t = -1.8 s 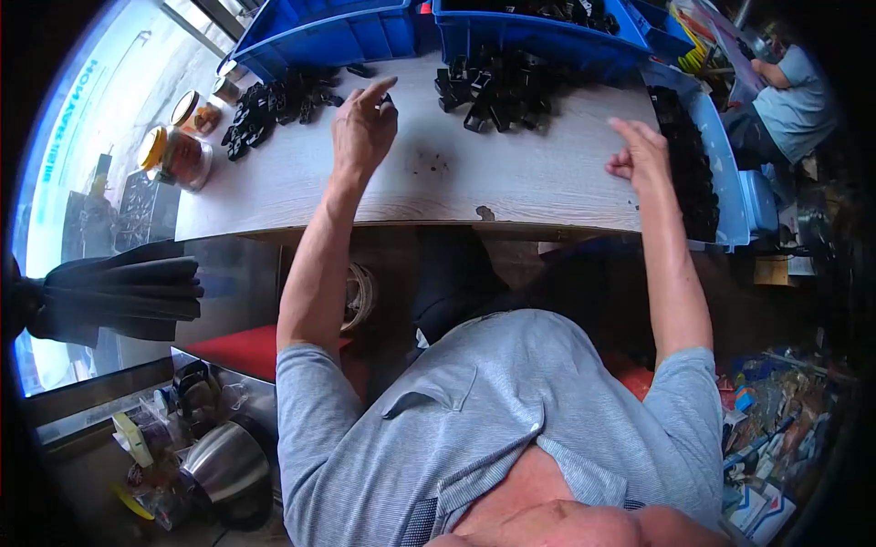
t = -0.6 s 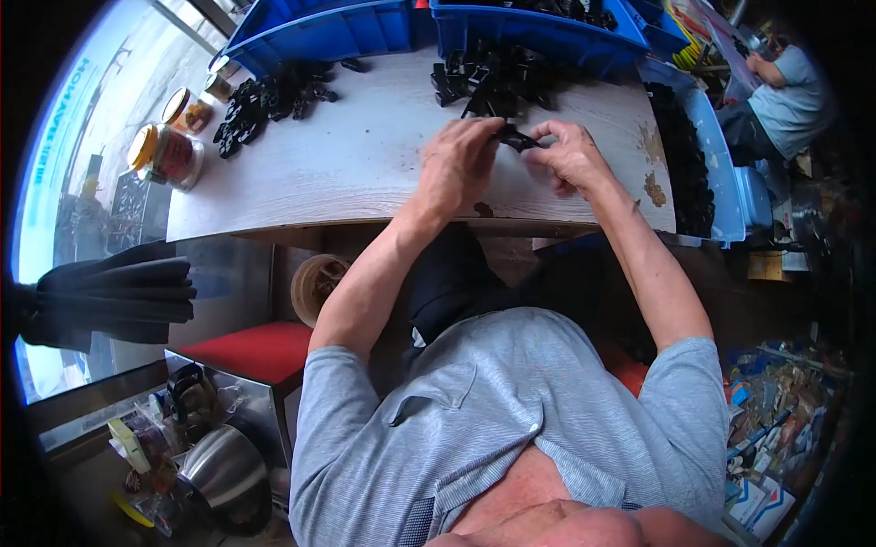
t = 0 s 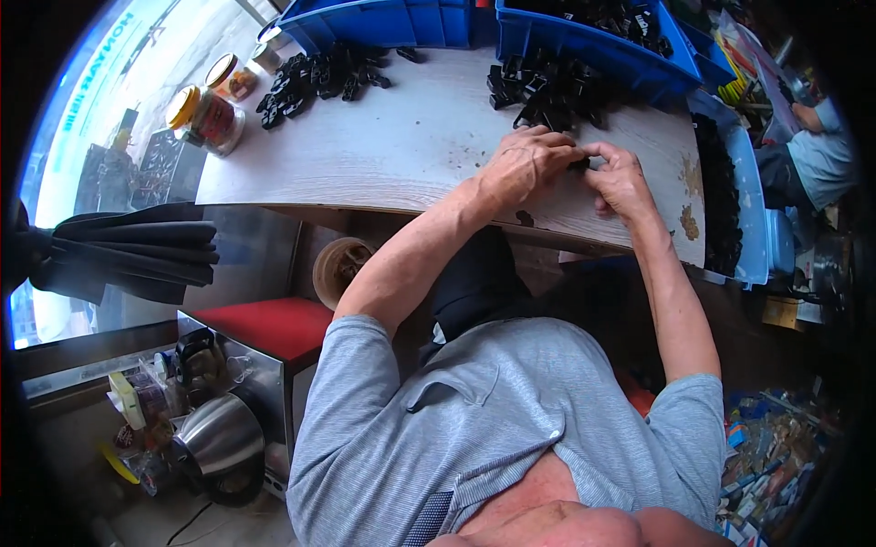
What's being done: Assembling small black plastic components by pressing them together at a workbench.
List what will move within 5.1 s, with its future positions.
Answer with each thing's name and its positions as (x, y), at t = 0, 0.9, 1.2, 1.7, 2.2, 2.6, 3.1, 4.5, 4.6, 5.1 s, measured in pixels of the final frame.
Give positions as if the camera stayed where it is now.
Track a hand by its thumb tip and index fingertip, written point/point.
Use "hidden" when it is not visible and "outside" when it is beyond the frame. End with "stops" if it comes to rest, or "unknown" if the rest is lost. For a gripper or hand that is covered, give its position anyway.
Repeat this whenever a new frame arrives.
small black plastic insert: (578, 161) (661, 139) hidden hidden hidden hidden hidden hidden hidden hidden
black rectangular plastic housing: (584, 163) (662, 141) hidden hidden hidden hidden hidden hidden hidden hidden
small black plastic insert: hidden hidden (388, 87) (432, 108) (540, 143) (578, 153) (589, 162) hidden hidden hidden
black rectangular plastic housing: hidden hidden hidden (588, 119) (586, 145) (586, 158) (594, 163) hidden hidden hidden
left hand: (559, 164)/(582, 151) (358, 101)/(354, 91) (391, 106)/(383, 105) (425, 120)/(426, 102) (527, 155)/(534, 135) (562, 157)/(579, 142) (566, 171)/(593, 151) (407, 95)/(400, 85) (407, 96)/(403, 86) (404, 87)/(399, 76)
right hand: (583, 173)/(576, 154) (663, 143)/(667, 144) (626, 129)/(632, 132) (591, 128)/(594, 130) (589, 158)/(597, 142) (588, 170)/(585, 152) (593, 174)/(586, 154) (659, 137)/(665, 136) (636, 130)/(642, 129) (589, 104)/(597, 105)

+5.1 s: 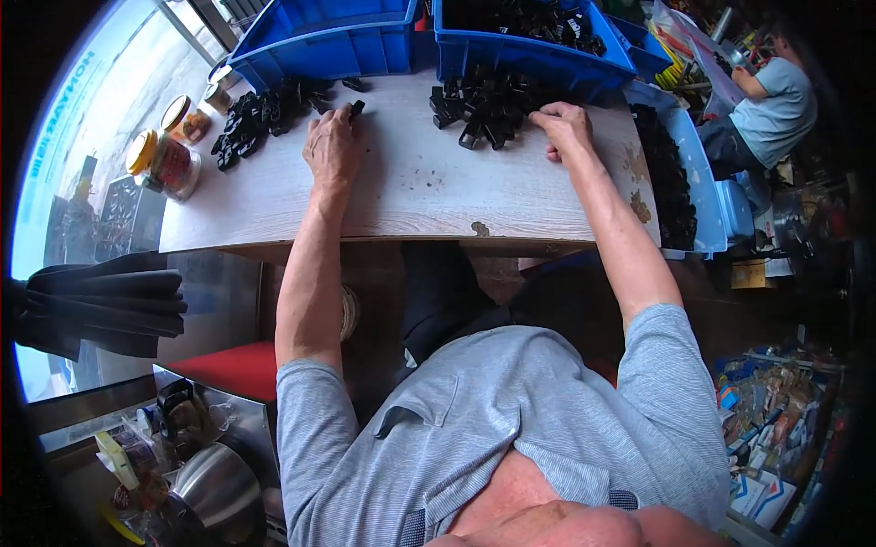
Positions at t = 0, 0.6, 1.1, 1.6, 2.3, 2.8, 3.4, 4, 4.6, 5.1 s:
small black plastic insert: (356, 109) (416, 141) (500, 156) (519, 167) (539, 175) (595, 134) hidden hidden hidden hidden
black rectangular plastic housing: (535, 116) (546, 142) (536, 168) (528, 169) (543, 175) (598, 137) hidden hidden hidden hidden
small black plastic insert: (356, 85) (356, 85) (356, 85) (356, 85) (356, 85) (364, 85) (372, 86) (362, 94) (366, 102) (476, 158)
black rectangular plastic housing: hidden hidden hidden hidden hidden hidden hidden (533, 136) (528, 137) (538, 166)
left hand: (352, 117)/(347, 106) (411, 153)/(411, 135) (487, 169)/(491, 148) (503, 169)/(512, 150) (516, 193)/(539, 165) (347, 101)/(355, 77) (375, 92)/(370, 84) (353, 98)/(350, 101) (364, 110)/(361, 97) (464, 172)/(468, 151)
right hand: (531, 112)/(538, 112) (556, 146)/(563, 142) (542, 169)/(546, 170) (534, 180)/(534, 164) (542, 185)/(536, 170) (596, 147)/(598, 145) (520, 128)/(532, 135) (536, 139)/(536, 139) (538, 145)/(544, 146) (550, 164)/(553, 156)

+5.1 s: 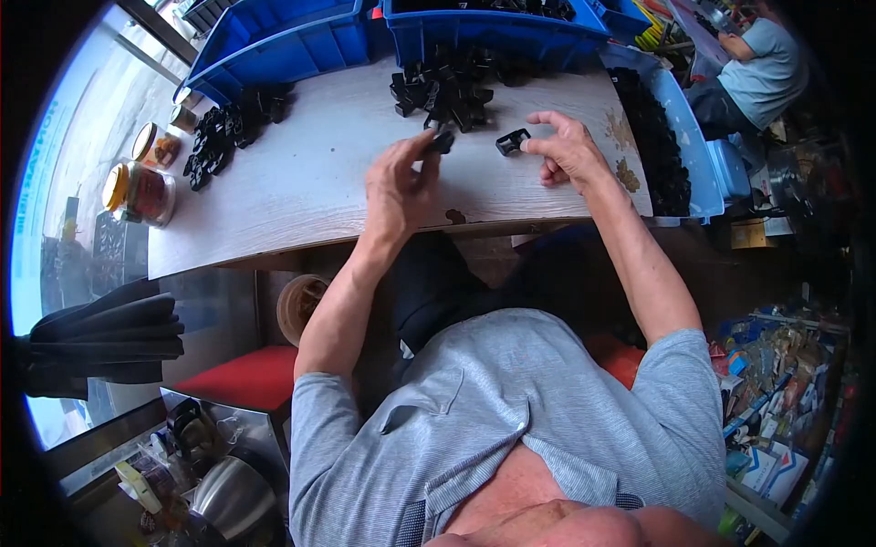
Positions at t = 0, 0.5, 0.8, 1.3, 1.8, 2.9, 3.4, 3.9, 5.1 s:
small black plastic insert: (441, 142) (507, 143) (516, 143) (517, 144) (507, 138) (596, 95) hidden hidden hidden
black rectangular plastic housing: (513, 141) (522, 142) (526, 142) (527, 142) (517, 137) (599, 97) hidden hidden hidden
small black plastic insert: hidden hidden hidden hidden hidden (321, 154) (381, 140) (376, 142) (486, 150)
black rectangular plastic housing: hidden hidden hidden hidden hidden hidden hidden (487, 132) (493, 151)
left hand: (433, 157)/(434, 135) (496, 148)/(511, 130) (505, 153)/(519, 133) (504, 164)/(518, 136) (228, 151)/(203, 144) (322, 159)/(316, 152) (380, 155)/(377, 135) (376, 153)/(377, 134) (476, 166)/(494, 145)
right hand: (525, 138)/(528, 129) (525, 153)/(514, 135) (529, 152)/(517, 135) (522, 151)/(515, 140) (518, 150)/(521, 135) (595, 99)/(600, 101) (490, 98)/(499, 86) (490, 137)/(496, 131) (504, 159)/(492, 141)

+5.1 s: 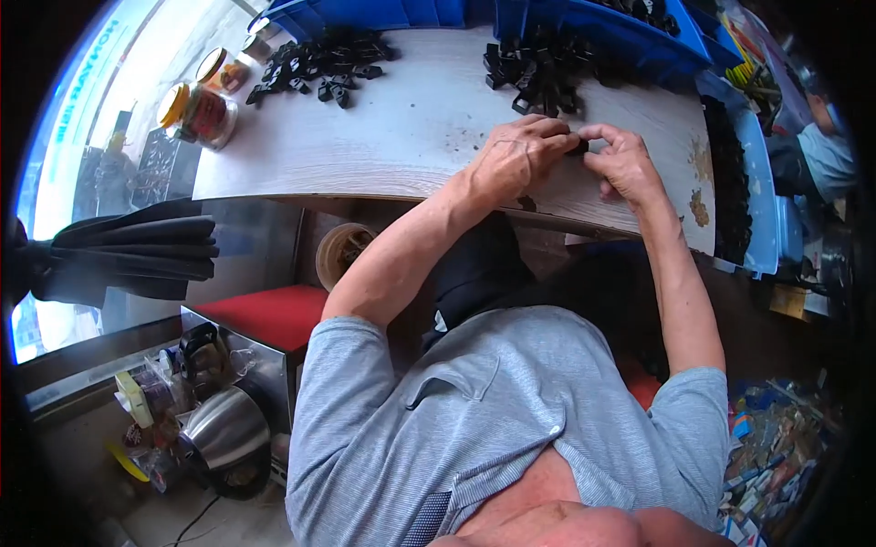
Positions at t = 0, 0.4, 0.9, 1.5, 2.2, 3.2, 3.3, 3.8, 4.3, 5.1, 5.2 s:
small black plastic insert: (575, 144) (574, 145) (630, 121) (670, 136) (704, 151) stops
black rectangular plastic housing: (582, 146) (581, 145) (634, 125) (672, 139) (705, 154) stops
small black plastic insert: hidden hidden hidden hidden (381, 84) (518, 114) (556, 132) (572, 143) (581, 145) (573, 145) (559, 142)
black rectangular plastic housing: hidden hidden hidden hidden (572, 108) (565, 134) (567, 138) (579, 144) (586, 146) (578, 146) (567, 143)
left hand: (559, 157)/(581, 141) (551, 151)/(568, 131) (350, 86)/(338, 85) (350, 85)/(340, 72) (379, 90)/(381, 77) (509, 125)/(518, 106) (536, 137)/(555, 123) (554, 145)/(575, 131) (557, 150)/(583, 135) (544, 161)/(572, 130) (509, 128)/(529, 103)
right hand: (588, 157)/(579, 136) (577, 157)/(576, 138) (631, 132)/(635, 127) (672, 124)/(674, 125) (572, 102)/(579, 106) (573, 144)/(576, 133) (569, 150)/(568, 137) (578, 156)/(570, 137) (581, 158)/(573, 141) (572, 155)/(571, 142) (571, 153)/(572, 141)

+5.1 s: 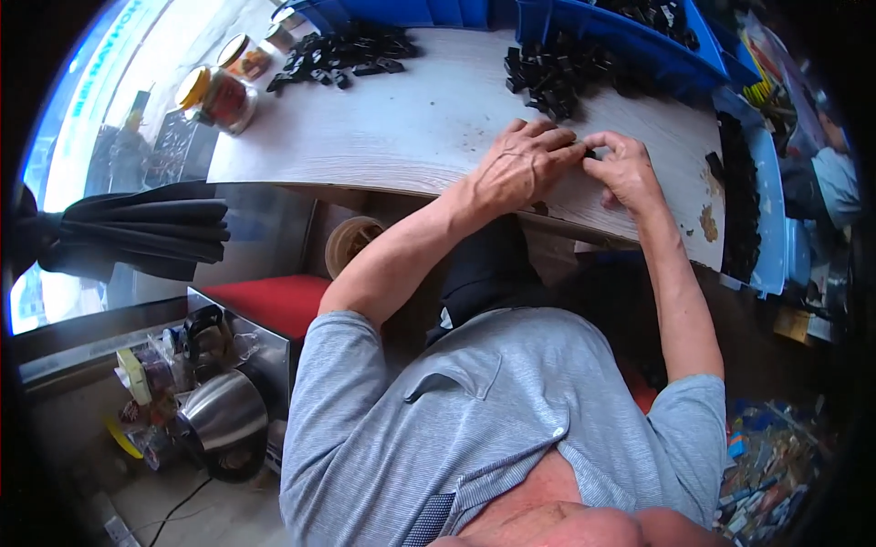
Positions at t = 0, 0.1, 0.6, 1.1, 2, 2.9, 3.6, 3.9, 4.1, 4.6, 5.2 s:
small black plastic insert: hidden hidden (393, 72) (409, 77) (442, 91) (564, 136) (572, 141) (570, 141) (558, 138) (681, 127) hidden
black rectangular plastic housing: hidden hidden hidden hidden (562, 122) (571, 139) (576, 143) (575, 143) (564, 140) (684, 130) hidden
small black plastic insert: hidden hidden hidden hidden hidden hidden hidden hidden hidden (394, 66) (469, 100)
left hand: (555, 166)/(584, 137) (523, 131)/(543, 108) (388, 80)/(389, 65) (404, 90)/(404, 73) (436, 101)/(437, 83) (545, 138)/(566, 123) (539, 156)/(578, 127) (538, 170)/(574, 131) (519, 129)/(532, 101) (400, 65)/(394, 60) (457, 115)/(456, 98)
right hand: (584, 162)/(583, 149) (583, 159)/(584, 148) (588, 147)/(595, 140) (666, 126)/(672, 124) (568, 134)/(576, 123) (575, 153)/(570, 133) (570, 153)/(569, 137) (569, 153)/(569, 139) (570, 151)/(575, 139) (682, 136)/(685, 140) (584, 99)/(590, 105)

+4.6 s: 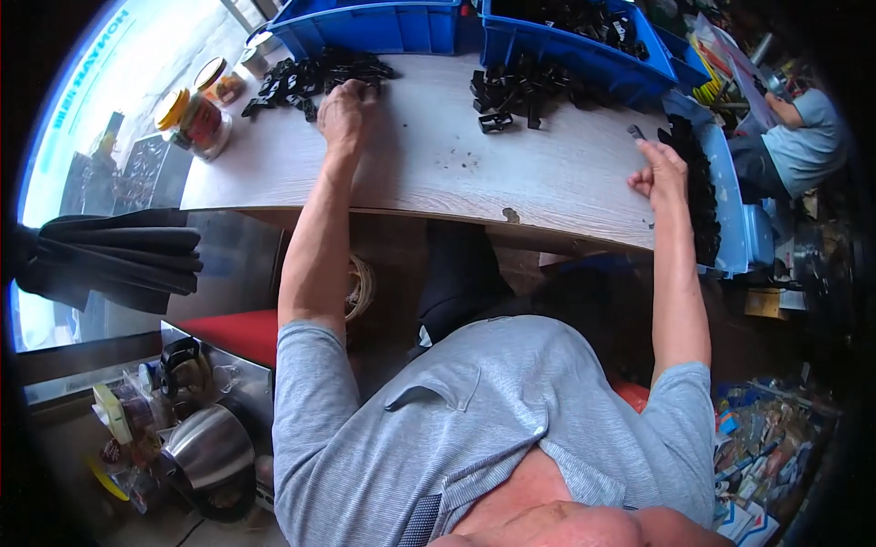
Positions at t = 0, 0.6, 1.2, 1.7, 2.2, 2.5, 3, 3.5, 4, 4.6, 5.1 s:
small black plastic insert: (364, 92) (438, 122) (505, 126) (510, 140) (510, 140) (510, 142) (508, 152) (517, 145) hidden hidden hidden
black rectangular plastic housing: (534, 119) (534, 119) (519, 129) (516, 141) (516, 141) (515, 141) (511, 154) (523, 147) hidden hidden hidden
small black plastic insert: hidden hidden hidden hidden hidden hidden hidden hidden (364, 113) (429, 128) (496, 136)
left hand: (370, 91)/(365, 86) (427, 137)/(426, 121) (504, 129)/(500, 114) (495, 153)/(510, 130) (495, 160)/(511, 131) (495, 158)/(511, 133) (484, 174)/(505, 142) (367, 113)/(365, 90) (359, 135)/(363, 109) (421, 139)/(423, 118) (476, 138)/(497, 120)
right hand: (636, 139)/(640, 143) (544, 115)/(549, 120) (520, 138)/(520, 141) (516, 150)/(518, 138) (519, 153)/(515, 133) (515, 156)/(508, 135) (507, 165)/(500, 150) (526, 156)/(532, 146) (635, 136)/(640, 135) (497, 135)/(502, 113) (508, 147)/(502, 130)

